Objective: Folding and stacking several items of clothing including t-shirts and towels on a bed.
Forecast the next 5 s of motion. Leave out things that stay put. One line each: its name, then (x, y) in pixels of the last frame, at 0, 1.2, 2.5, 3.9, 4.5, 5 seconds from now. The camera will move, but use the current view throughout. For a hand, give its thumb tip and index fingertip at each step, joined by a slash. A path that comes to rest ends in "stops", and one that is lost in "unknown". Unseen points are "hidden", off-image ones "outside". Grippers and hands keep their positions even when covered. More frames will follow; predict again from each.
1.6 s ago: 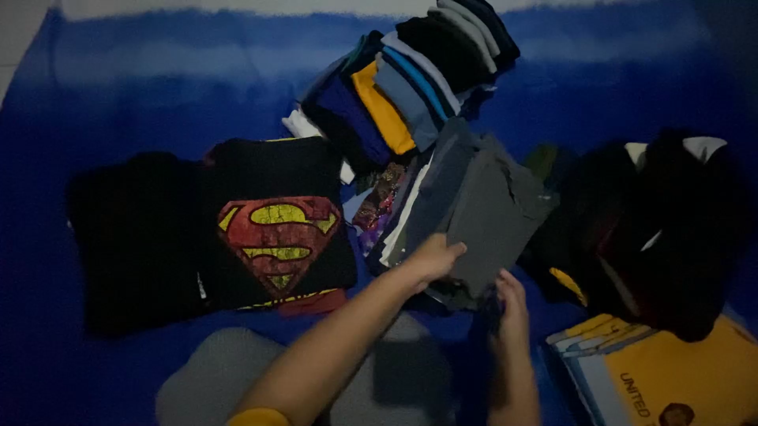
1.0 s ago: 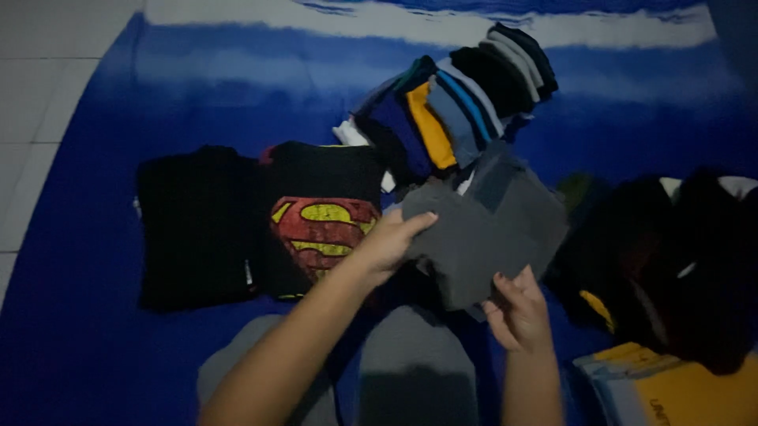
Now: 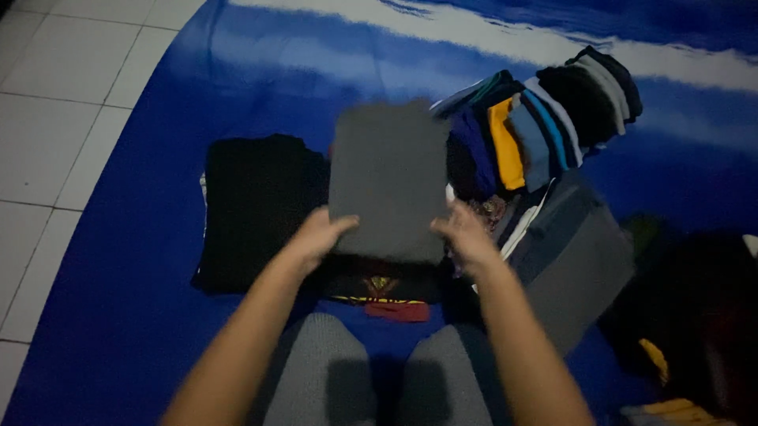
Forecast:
dark grey folded shirt: (388, 180) (375, 218) (375, 218) hidden hidden hidden
grey folded shirt: (574, 279) (574, 279) (588, 273) (381, 215) (395, 215) (395, 215)
left hand: (357, 218)/(357, 209) (417, 278)/(411, 260) (525, 270)/(537, 262) (339, 269)/(344, 253) (356, 263)/(338, 235) (462, 295)/(459, 281)
right hand: (432, 223)/(444, 196) (504, 315)/(532, 292) (563, 310)/(566, 299) (406, 271)/(421, 256) (450, 279)/(462, 259) (508, 292)/(518, 287)

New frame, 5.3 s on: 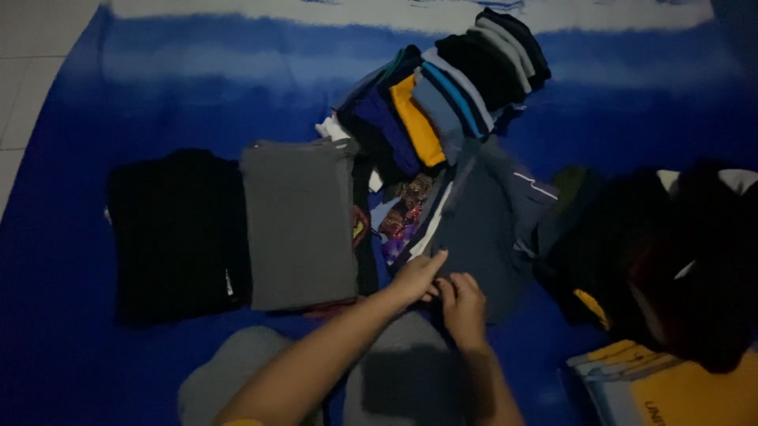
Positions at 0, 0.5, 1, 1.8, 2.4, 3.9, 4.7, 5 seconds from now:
slate blue folded shirt: (480, 231) (460, 233) (334, 257) (142, 155) (224, 233) (214, 244) (204, 244) (199, 236)
left hand: (445, 253)/(444, 261) (435, 233)/(444, 226) (269, 237)/(282, 225) (22, 174)/(18, 154) (173, 315)/(165, 306) (216, 251)/(186, 238) (153, 219)/(151, 222) (140, 219)/(141, 221)
right hand: (446, 279)/(449, 279) (481, 285)/(481, 283) (400, 266)/(378, 262) (242, 149)/(240, 148) (280, 276)/(286, 254) (265, 243)/(273, 222) (242, 186)/(251, 190) (244, 169)/(238, 173)

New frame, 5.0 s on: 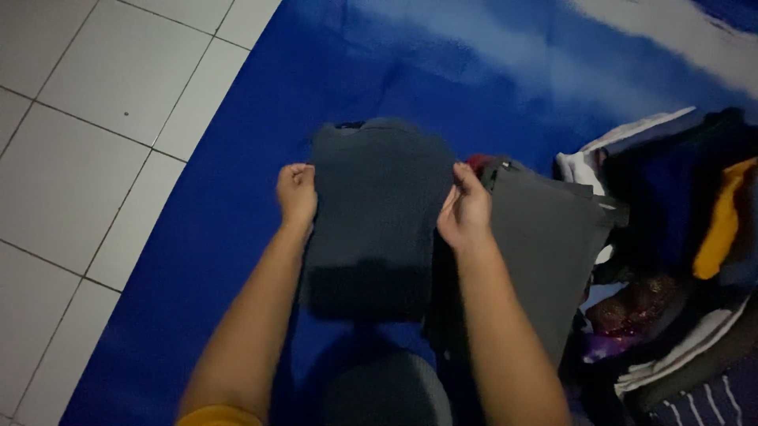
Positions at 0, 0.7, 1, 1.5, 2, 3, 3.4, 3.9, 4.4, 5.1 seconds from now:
navy shirt with white stripes: (711, 396) (711, 396) (711, 396) (711, 396) (711, 396) (756, 373) (748, 401) outside (610, 250) (505, 256)
left hand: (311, 168)/(310, 169) (371, 241)/(350, 207) (384, 274)/(368, 241) (400, 319)/(392, 290) (563, 368)/(559, 349) (694, 383)/(683, 374) (746, 423)/outside outside (541, 288)/(549, 238) (526, 289)/(524, 246)
right hand: (453, 166)/(443, 167) (405, 251)/(435, 225) (410, 287)/(427, 253) (483, 328)/(487, 304) (642, 412)/(711, 397) outside/(691, 425) outside outside (676, 326)/(709, 268) (543, 280)/(563, 258)

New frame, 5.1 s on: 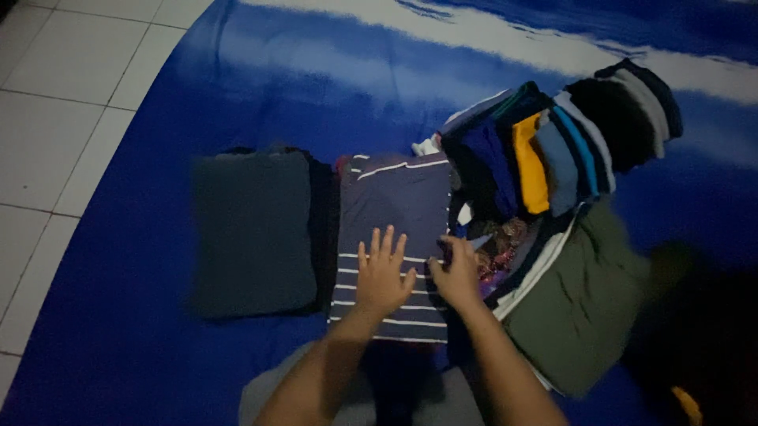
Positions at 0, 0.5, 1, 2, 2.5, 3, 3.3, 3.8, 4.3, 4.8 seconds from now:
olive green folded shirt: (578, 302) (578, 302) (578, 302) (578, 302) (578, 302) (578, 302) (578, 302) (578, 302) (578, 302) (584, 284)
left hand: (414, 271)/(403, 233) (415, 275)/(404, 242) (356, 193)/(349, 185) (351, 170)/(352, 172) (385, 213)/(368, 190) (376, 227)/(359, 200) (373, 262)/(353, 233) (379, 326)/(368, 317) (479, 355)/(475, 344) (555, 319)/(541, 321)
right hand: (432, 260)/(444, 238) (389, 188)/(381, 169) (380, 217)/(398, 193) (379, 217)/(399, 194) (403, 208)/(419, 185) (400, 229)/(424, 201) (399, 277)/(428, 251) (456, 318)/(458, 297) (517, 348)/(559, 314) (559, 369)/(561, 339)

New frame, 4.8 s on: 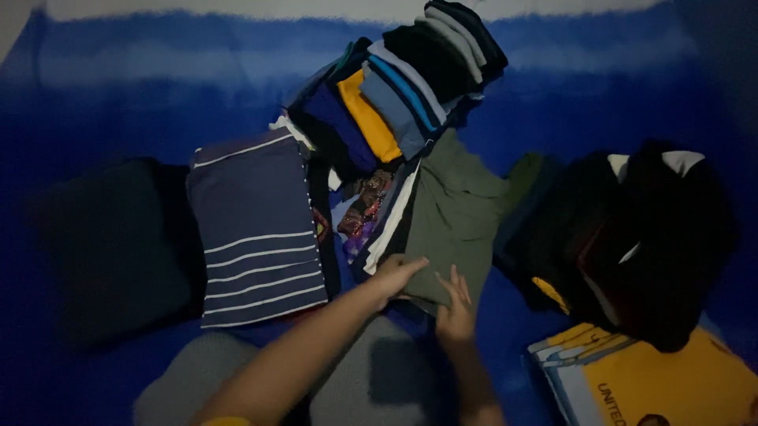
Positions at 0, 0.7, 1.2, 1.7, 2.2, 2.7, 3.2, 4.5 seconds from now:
olive green folded shirt: (451, 222) (428, 246) (327, 252) (252, 227) (285, 242) (272, 232) (267, 221) (259, 224)
left hand: (426, 259)/(424, 264) (403, 251)/(416, 243) (220, 218)/(239, 210) (197, 281)/(193, 256) (252, 254)/(230, 237) (235, 199)/(211, 181) (223, 168)/(221, 157) (272, 208)/(273, 188)
right hand: (445, 300)/(439, 275) (464, 295)/(443, 287) (418, 217)/(406, 203) (331, 250)/(339, 228) (344, 247)/(354, 232) (307, 186)/(320, 162) (322, 158)/(325, 152) (278, 208)/(275, 182)

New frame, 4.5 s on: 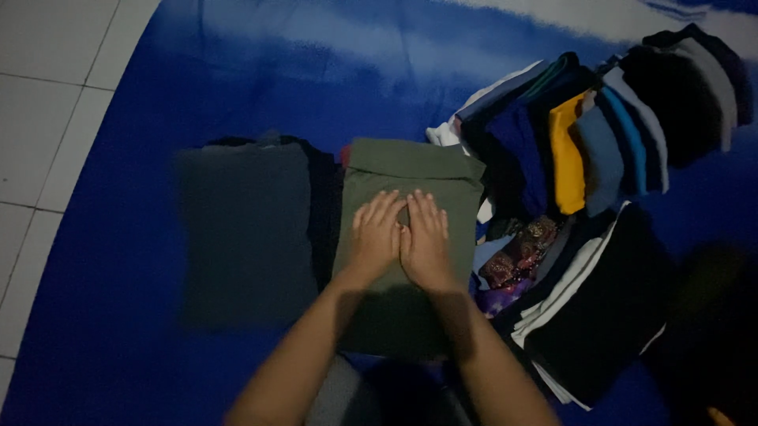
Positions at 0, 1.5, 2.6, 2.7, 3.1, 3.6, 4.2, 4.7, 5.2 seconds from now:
black folded shirt: (600, 308) (600, 308) (600, 308) (604, 289) (612, 309) (555, 380) (267, 381) (225, 216) (255, 239)
left hand: (398, 222)/(404, 200) (355, 295)/(353, 284) (547, 325)/(524, 296) (548, 323)/(529, 312) (582, 349)/(589, 329) (483, 355)/(483, 333) (180, 370)/(210, 340) (177, 282)/(183, 260) (206, 299)/(210, 298)
right hand: (407, 225)/(412, 196) (515, 319)/(517, 301) (545, 349)/(550, 322) (545, 347)/(554, 332) (600, 359)/(577, 352) (631, 372)/(636, 321) (353, 324)/(341, 282) (271, 254)/(302, 210) (298, 284)/(314, 243)

